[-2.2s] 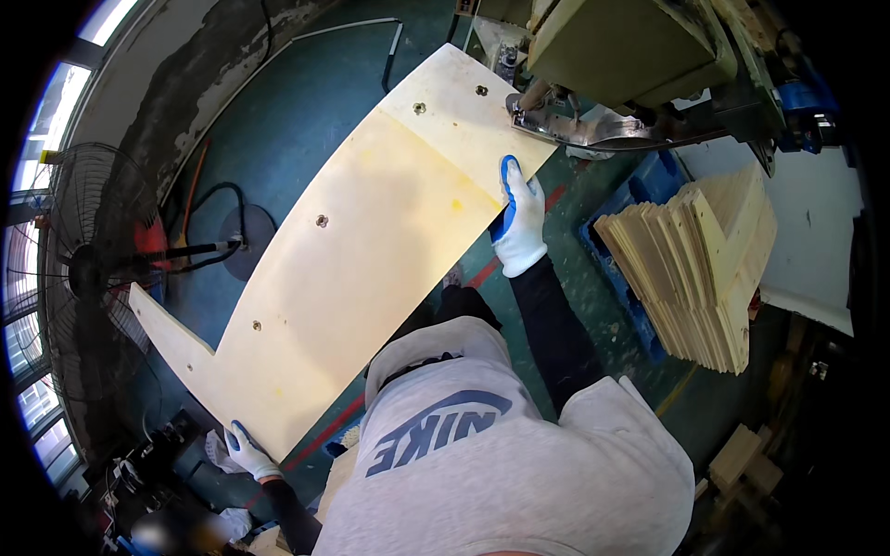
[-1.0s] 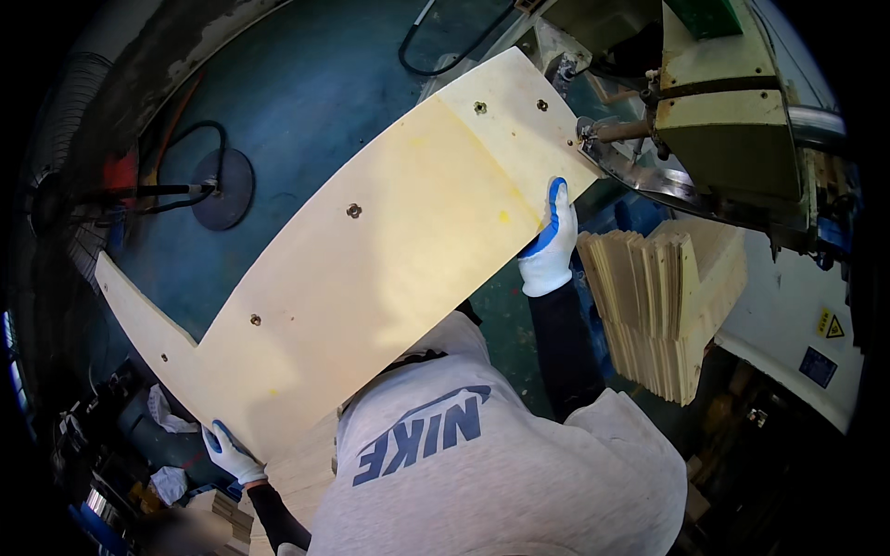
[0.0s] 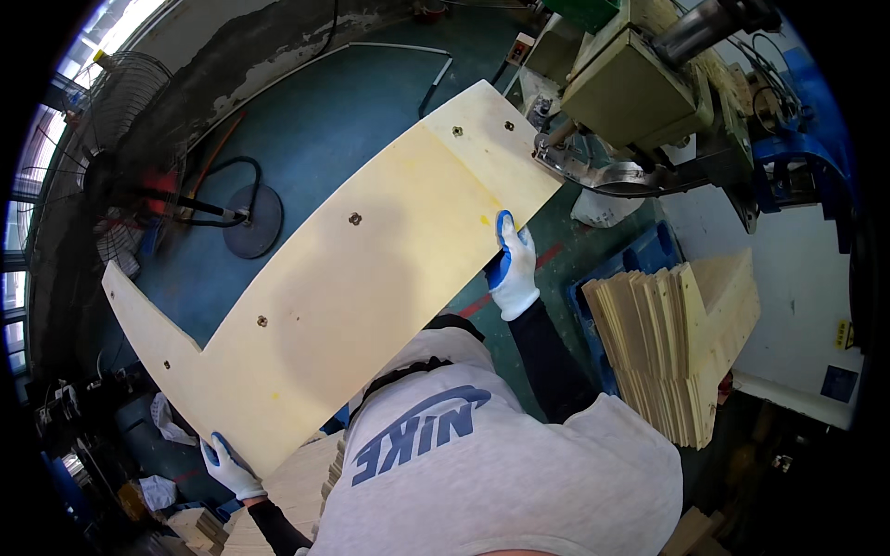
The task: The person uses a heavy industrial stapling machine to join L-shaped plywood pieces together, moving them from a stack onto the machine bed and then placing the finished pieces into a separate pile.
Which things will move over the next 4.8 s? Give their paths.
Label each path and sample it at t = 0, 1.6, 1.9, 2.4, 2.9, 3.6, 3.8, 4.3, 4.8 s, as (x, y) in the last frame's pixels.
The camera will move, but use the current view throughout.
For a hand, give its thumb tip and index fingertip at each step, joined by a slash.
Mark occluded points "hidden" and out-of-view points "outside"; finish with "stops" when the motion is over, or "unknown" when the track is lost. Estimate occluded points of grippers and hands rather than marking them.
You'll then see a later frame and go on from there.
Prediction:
pale yellow L-shaped plywood panel: (364, 264) (706, 328) (715, 332) (721, 331) (722, 352) stops
left hand: (213, 437)/(208, 428) (676, 369)/(672, 359) (692, 331)/(697, 304) (697, 317)/(705, 290) (597, 405)/(584, 396) (487, 501)/(483, 499) (488, 501)/(488, 499) (455, 508)/(451, 505) outside
right hand: (508, 218)/(497, 211) (706, 351)/(712, 350) (715, 375)/(721, 381) (712, 374)/(717, 373) (682, 359)/(683, 351) outside outside outside outside

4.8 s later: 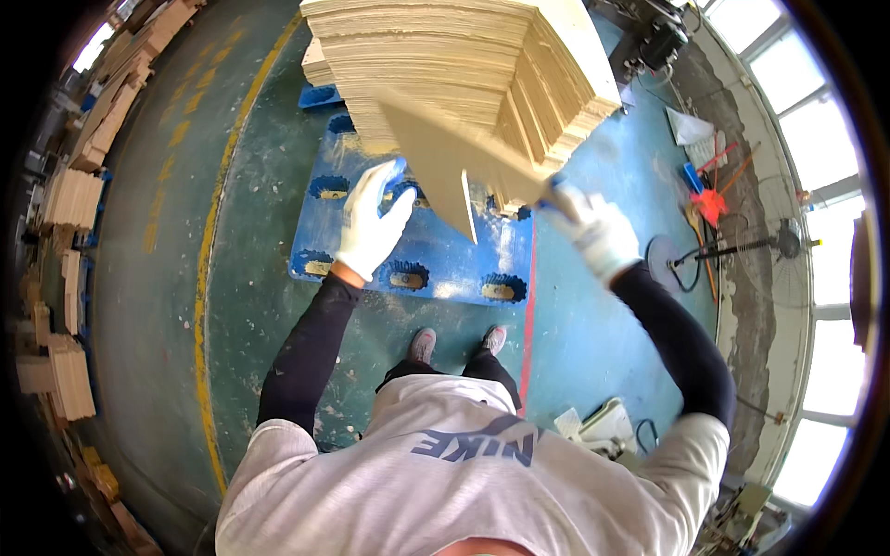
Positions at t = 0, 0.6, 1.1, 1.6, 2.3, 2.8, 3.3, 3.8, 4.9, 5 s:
L-shaped plywood panel with brown streaks: (452, 153) (549, 304) (709, 386) (767, 432) (620, 505) (640, 494) (647, 490) (645, 497) (622, 515) (620, 516)
left hand: (410, 199)/(399, 166) (466, 272)/(470, 256) (722, 321)/(719, 309) (767, 317)/(770, 314) (698, 395)/(689, 401) (710, 419)/(704, 422) (718, 425)/(712, 429) (716, 438)/(717, 444) (704, 458)/(702, 466) (702, 459)/(700, 468)
right hand: (586, 217)/(555, 197) (576, 334)/(580, 323) (591, 393)/(640, 384) (746, 443)/(756, 446) outside (588, 523)/(584, 522) (600, 515)/(595, 515) (602, 527)/(596, 526) (577, 540)/(569, 539) (574, 542)/(566, 541)

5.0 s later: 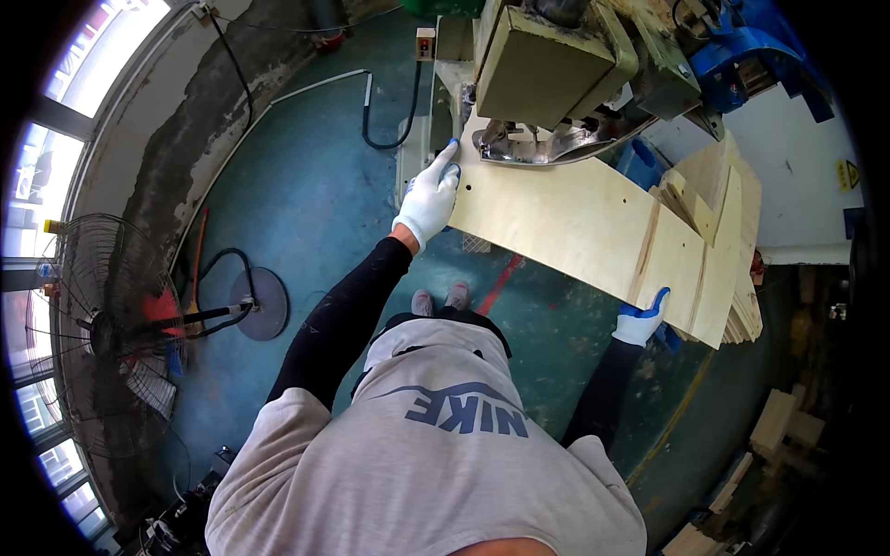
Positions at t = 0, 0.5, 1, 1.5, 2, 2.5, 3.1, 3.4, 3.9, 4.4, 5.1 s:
L-shaped plywood panel with brown streaks: (604, 227) (600, 231) (605, 224) (604, 213) (614, 213) (601, 224) (499, 235) (494, 221) (490, 210) (487, 205) (424, 225)
left hand: (451, 175)/(453, 149) (443, 193)/(442, 205) (446, 183)/(442, 203) (451, 166)/(449, 184) (446, 158)/(450, 178) (415, 222)/(426, 237) (283, 245)/(287, 229) (284, 215)/(287, 199) (288, 181)/(294, 170) (327, 227)/(356, 207) (250, 252)/(260, 236)
right hand: (669, 290)/(661, 273) (668, 296)/(660, 277) (670, 287)/(662, 271) (668, 271)/(659, 256) (664, 267)/(656, 251) (663, 264)/(650, 247) (579, 266)/(565, 249) (576, 253)/(564, 238) (594, 259)/(581, 240) (645, 276)/(627, 257) (560, 273)/(546, 256)

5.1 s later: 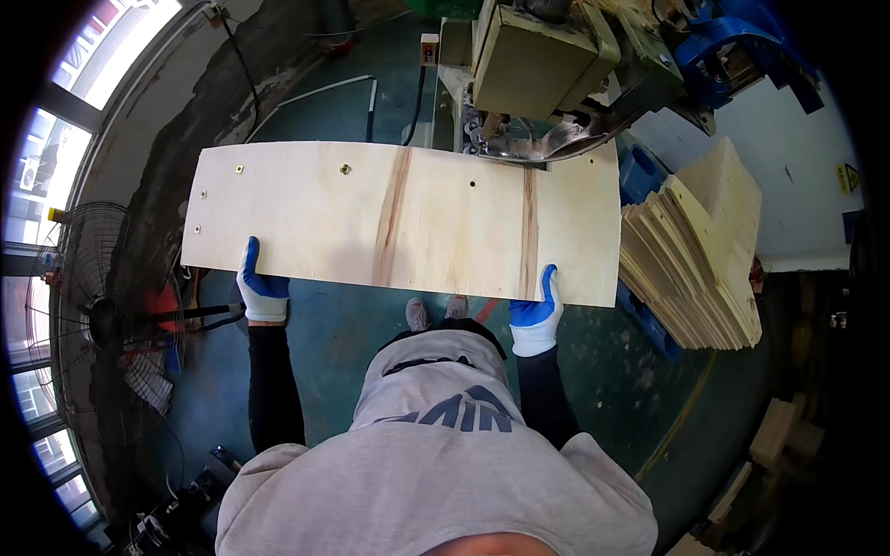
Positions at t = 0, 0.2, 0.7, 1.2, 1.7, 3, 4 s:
L-shaped plywood panel with brown streaks: (424, 222) (420, 198) (421, 191) (427, 191) (395, 297) (360, 274) (374, 358)
left hand: (254, 244)/(264, 230) (259, 212)/(271, 198) (280, 212)/(297, 198) (361, 204)/(372, 200) (310, 349)/(318, 337) (269, 315)/(278, 303) (350, 398)/(339, 384)
right hand: (557, 272)/(543, 257) (559, 250)/(547, 236) (559, 243)/(547, 230) (658, 245)/(634, 230) (574, 240)/(560, 226) (526, 208)/(517, 203) (525, 302)/(514, 296)

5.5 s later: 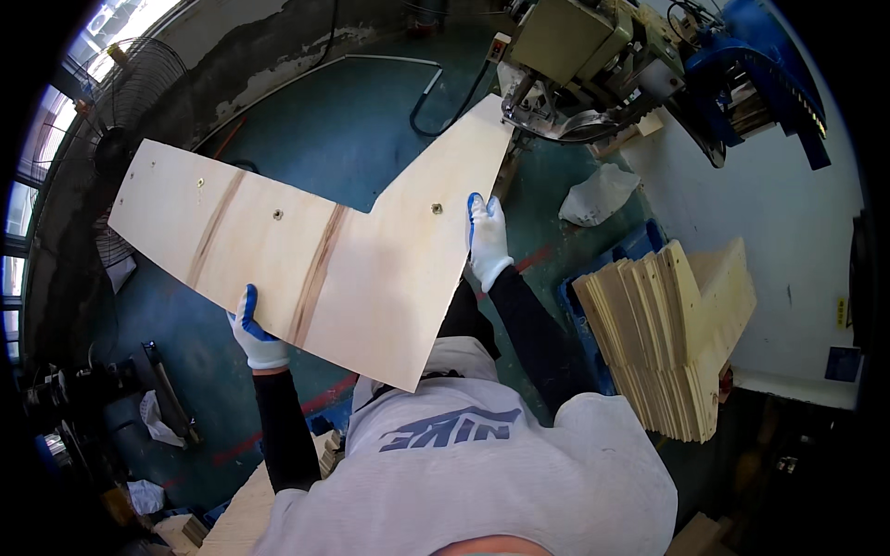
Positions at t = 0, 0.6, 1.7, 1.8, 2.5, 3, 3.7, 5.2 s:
L-shaped plywood panel with brown streaks: (306, 264) (313, 347) (747, 384) (748, 383) (724, 349) (756, 341) hidden hidden
left hand: (251, 296)/(252, 284) (251, 360)/(259, 344) (735, 374)/(737, 361) (735, 372)/(736, 358) (651, 342)/(644, 338) (639, 363)/(628, 358) (479, 457)/(472, 455) (360, 355)/(354, 359)
right hand: (476, 204)/(469, 202) (465, 242)/(456, 237) (719, 414)/(728, 413) (719, 413)/(728, 414) (707, 363)/(718, 370) (741, 310)/(734, 302) outside (407, 227)/(413, 218)

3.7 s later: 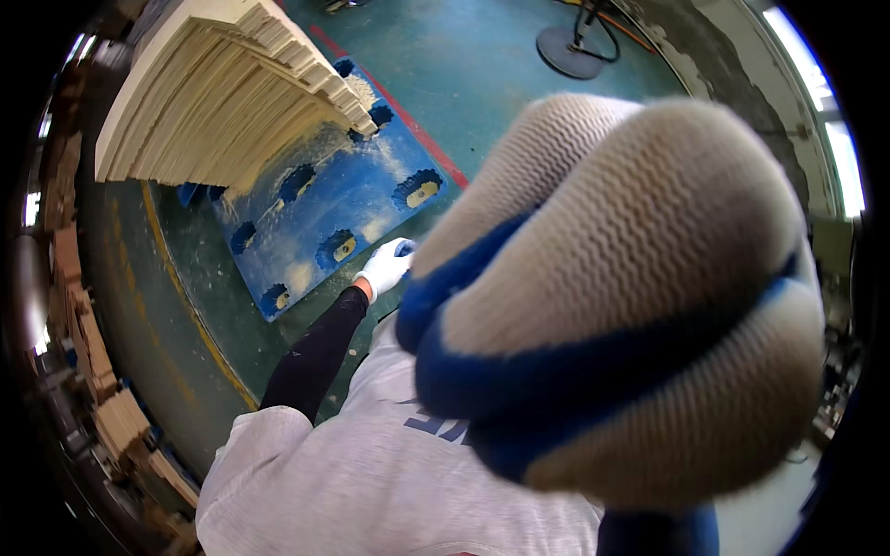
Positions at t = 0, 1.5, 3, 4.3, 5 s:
small metal T-nut: hidden hidden (625, 172) hidden (623, 139)
left hand: (417, 258)/(415, 252) (467, 156)/(463, 151) (614, 166)/(615, 165) (612, 183)/(615, 183) (611, 137)/(613, 137)
right hand: (512, 314)/(526, 240) (597, 204)/(604, 210) (618, 194)/(621, 197) (636, 206)/(637, 210) (609, 150)/(609, 149)

